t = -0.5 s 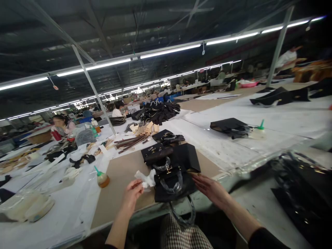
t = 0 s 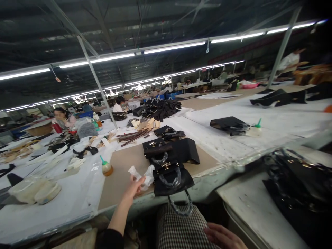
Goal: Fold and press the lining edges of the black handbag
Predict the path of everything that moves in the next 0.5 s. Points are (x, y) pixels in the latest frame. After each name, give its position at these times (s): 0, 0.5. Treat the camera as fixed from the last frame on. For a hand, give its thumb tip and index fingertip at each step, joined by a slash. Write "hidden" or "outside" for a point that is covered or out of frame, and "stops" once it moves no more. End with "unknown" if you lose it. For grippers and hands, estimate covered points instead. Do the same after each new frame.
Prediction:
left hand: (141, 176)/(141, 176) (136, 169)/(136, 169)

